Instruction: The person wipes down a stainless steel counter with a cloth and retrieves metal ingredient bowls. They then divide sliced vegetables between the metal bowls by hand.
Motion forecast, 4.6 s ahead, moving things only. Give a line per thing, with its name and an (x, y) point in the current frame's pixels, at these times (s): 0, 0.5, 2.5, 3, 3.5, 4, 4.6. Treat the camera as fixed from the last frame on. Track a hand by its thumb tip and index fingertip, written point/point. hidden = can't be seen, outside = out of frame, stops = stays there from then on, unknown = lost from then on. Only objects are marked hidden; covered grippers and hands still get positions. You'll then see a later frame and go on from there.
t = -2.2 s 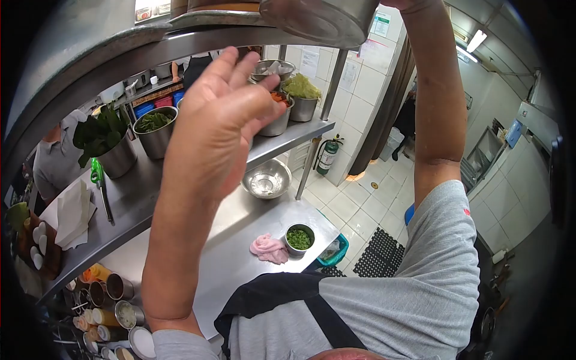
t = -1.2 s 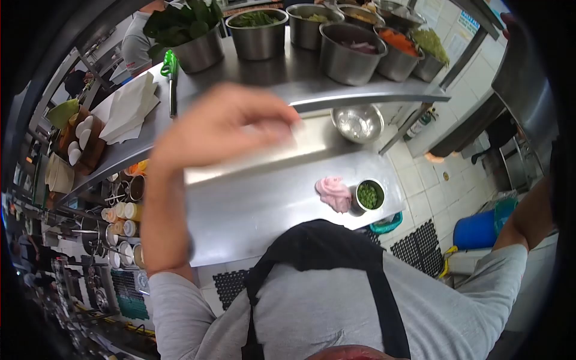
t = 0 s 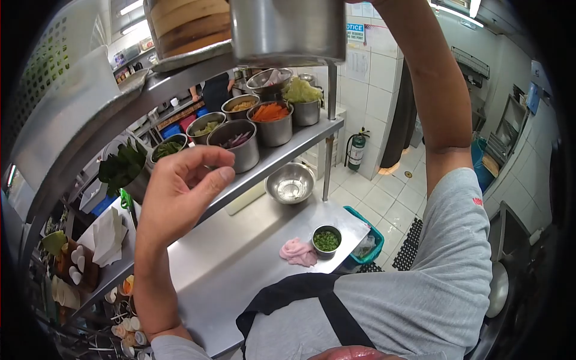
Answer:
tall steel container of white vegetable slices: (288, 29) (245, 79) (222, 304) stops
left hand: (226, 173)/(228, 159) (239, 226)/(242, 211) (51, 318)/(58, 315) outside outside outside (303, 332)/(301, 330)
right hand: outside (171, 56)/(167, 41) (222, 313)/(204, 291) (255, 285)/(234, 267) (261, 301)/(251, 294) (326, 307)/(318, 300) (373, 296)/(368, 290)

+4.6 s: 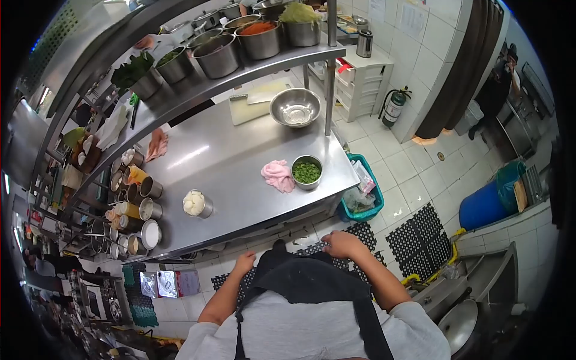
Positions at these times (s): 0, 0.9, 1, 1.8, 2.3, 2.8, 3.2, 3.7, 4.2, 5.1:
left hand: (255, 257)/(256, 254) (283, 232)/(284, 232) (298, 222)/(298, 221) (348, 188)/(347, 195) (377, 162)/(373, 167) (400, 179)/(394, 180) (420, 239)/(414, 241) (398, 234)/(394, 234) (362, 269)/(360, 270) (356, 292)/(361, 293)
right hand: (324, 251)/(324, 241) (385, 289)/(387, 290) (387, 288)/(390, 290) (440, 226)/(438, 230) (449, 186)/(446, 192) (457, 239)/(454, 242) (463, 210)/(461, 211) (446, 174)/(443, 175) (405, 161)/(401, 162) (344, 21)/(342, 17)

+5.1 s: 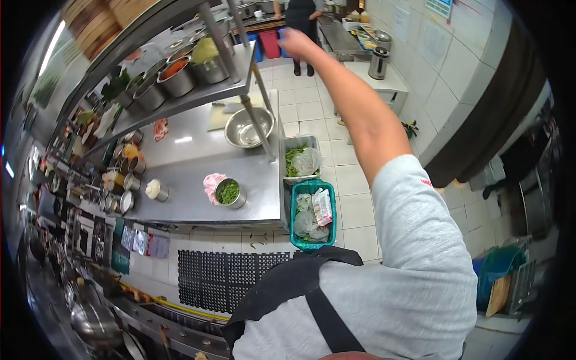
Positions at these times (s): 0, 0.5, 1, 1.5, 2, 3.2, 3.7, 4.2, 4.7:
left hand: (247, 312)/(251, 314) (238, 297)/(241, 296) (236, 318)/(238, 319) (212, 310)/(215, 309) (200, 320)/(204, 320) (154, 226)/(155, 227) (156, 223)/(156, 224) (155, 225)/(156, 225) (157, 231)/(156, 231)
right hand: (277, 44)/(281, 38) (304, 116)/(298, 114) (310, 246)/(314, 246) (223, 251)/(220, 251) (137, 228)/(138, 221) (144, 220)/(137, 207) stops

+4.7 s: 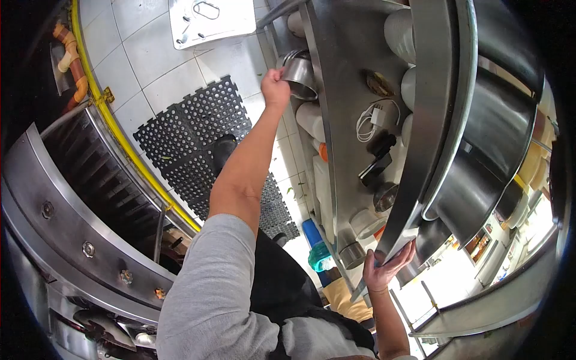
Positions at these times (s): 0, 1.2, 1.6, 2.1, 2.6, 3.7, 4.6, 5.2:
small steel bowl: (300, 77) (286, 303) (348, 330) (357, 342) (365, 346) (351, 331) (366, 335) (367, 335)
left hand: (283, 80)/(283, 74) (274, 324)/(277, 310) (343, 343)/(344, 337) (362, 349)/(359, 344) (367, 341)/(362, 339) (352, 343)/(348, 340) (359, 347)/(369, 345) (369, 344)/(365, 338)
right hand: (371, 252)/(410, 243) (372, 302)/(400, 281) (349, 352)/(356, 336) (354, 358)/(359, 345) (368, 357)/(369, 348) (354, 341)/(357, 335) (369, 341)/(370, 334) (365, 339)/(366, 333)

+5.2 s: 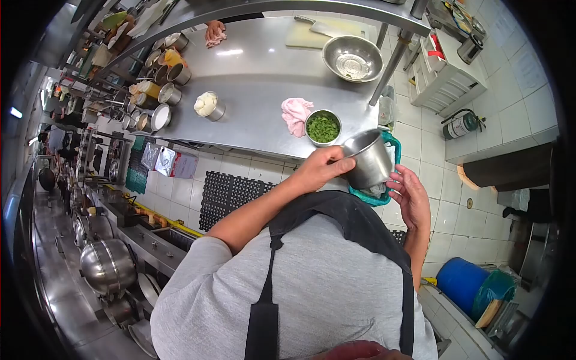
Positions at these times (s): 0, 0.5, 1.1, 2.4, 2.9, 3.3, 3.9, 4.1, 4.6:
tall steel container of white vegetable slices: (209, 106) (209, 106) (209, 106) (209, 106) (209, 106) (209, 106) (209, 106) (209, 106) (223, 102)
small steel bowl: (367, 159) (247, 191) (213, 198) (189, 211) (212, 145) (255, 102) (257, 100) (257, 100) (252, 97)
pink cloth: (295, 115) (295, 115) (295, 115) (237, 86) (269, 119) (287, 118) (274, 112) stops
left hand: (345, 159)/(349, 166) (244, 195)/(250, 198) (215, 200)/(214, 205) (191, 217)/(190, 223) (208, 162)/(207, 160) (243, 117)/(244, 108) (188, 107)/(189, 94) (198, 116)/(201, 91) (212, 116)/(214, 86)
right hand: (410, 173)/(398, 165) (367, 166)/(357, 164) (270, 128)/(281, 108) (229, 91)/(230, 80) (263, 125)/(261, 112) (282, 121)/(288, 106) (271, 110)/(285, 95) (261, 103)/(280, 98) (207, 102)/(214, 80)

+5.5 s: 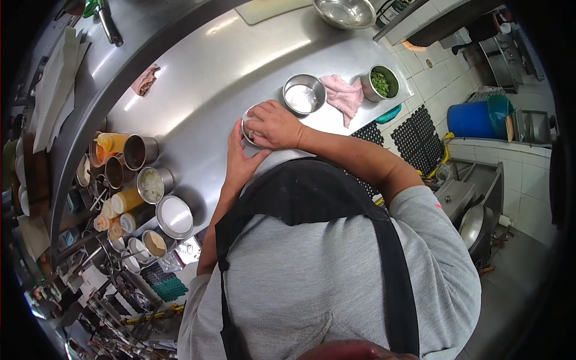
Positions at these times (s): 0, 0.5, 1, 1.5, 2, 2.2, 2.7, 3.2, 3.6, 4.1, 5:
left hand: (269, 153)/(239, 120) (270, 148)/(240, 109) (259, 141)/(252, 106) (269, 143)/(253, 104) (270, 140)/(253, 103) (267, 139)/(252, 102) (262, 137)/(248, 104) (264, 133)/(255, 103) (295, 107)/(297, 70) (248, 138)/(239, 111) (262, 148)/(252, 120)
right hand: (255, 137)/(252, 127) (264, 145)/(255, 109) (273, 139)/(263, 105) (272, 136)/(261, 108) (271, 133)/(262, 105) (270, 132)/(262, 102) (260, 135)/(258, 119) (261, 130)/(258, 111) (307, 96)/(303, 73) (290, 118)/(284, 85) (273, 140)/(269, 113)

